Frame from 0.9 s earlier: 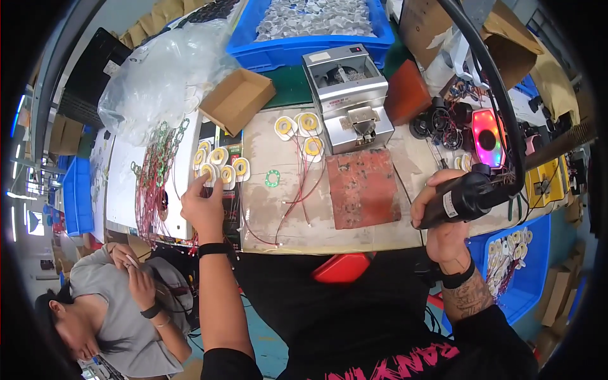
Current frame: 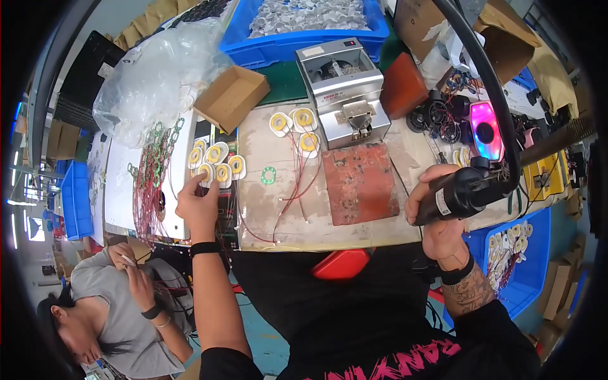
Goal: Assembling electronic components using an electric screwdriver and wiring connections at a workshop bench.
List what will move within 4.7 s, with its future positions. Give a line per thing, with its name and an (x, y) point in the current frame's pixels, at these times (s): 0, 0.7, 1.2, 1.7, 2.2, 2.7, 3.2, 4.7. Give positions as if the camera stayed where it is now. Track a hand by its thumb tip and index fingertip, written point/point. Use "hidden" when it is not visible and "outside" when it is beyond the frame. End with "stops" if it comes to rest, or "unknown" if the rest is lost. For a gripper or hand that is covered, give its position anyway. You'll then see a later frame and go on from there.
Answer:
black electric screwdriver: (454, 196) (449, 196) (451, 194) (449, 195) (462, 104) (373, 64) (404, 94) (440, 84)
white and yellow round wired component: (204, 174) (201, 175) (215, 173) (216, 176) (266, 189) (350, 173) stops
left hand: (212, 183)/(201, 178) (208, 182)/(197, 175) (224, 182)/(211, 174) (227, 184)/(213, 178) (267, 205)/(257, 190) (352, 195)/(350, 179) (356, 192)/(352, 179) (358, 185)/(352, 180)
right hand: (437, 227)/(423, 172) (436, 227)/(421, 171) (444, 225)/(424, 174) (441, 227)/(422, 173) (468, 141)/(411, 86) (374, 77)/(352, 59) (421, 122)/(368, 86) (471, 105)/(397, 66)

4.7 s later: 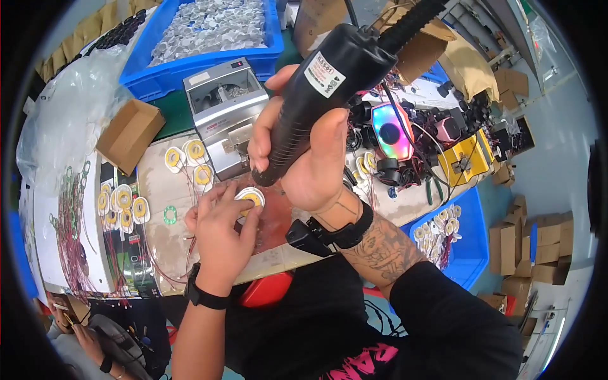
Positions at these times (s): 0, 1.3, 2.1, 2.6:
black electric screwdriver: (316, 97) (405, 168) (405, 160) (344, 96)
white and yellow round wired component: (251, 200) hidden (257, 230) (257, 230)
left hand: (257, 212)/(251, 207) (278, 236)/(276, 230) (203, 97)/(187, 93) (237, 209)/(226, 194)
right hand: (351, 114)/(272, 83) (458, 219)/(323, 143) (430, 198)/(344, 131) (374, 132)/(310, 66)

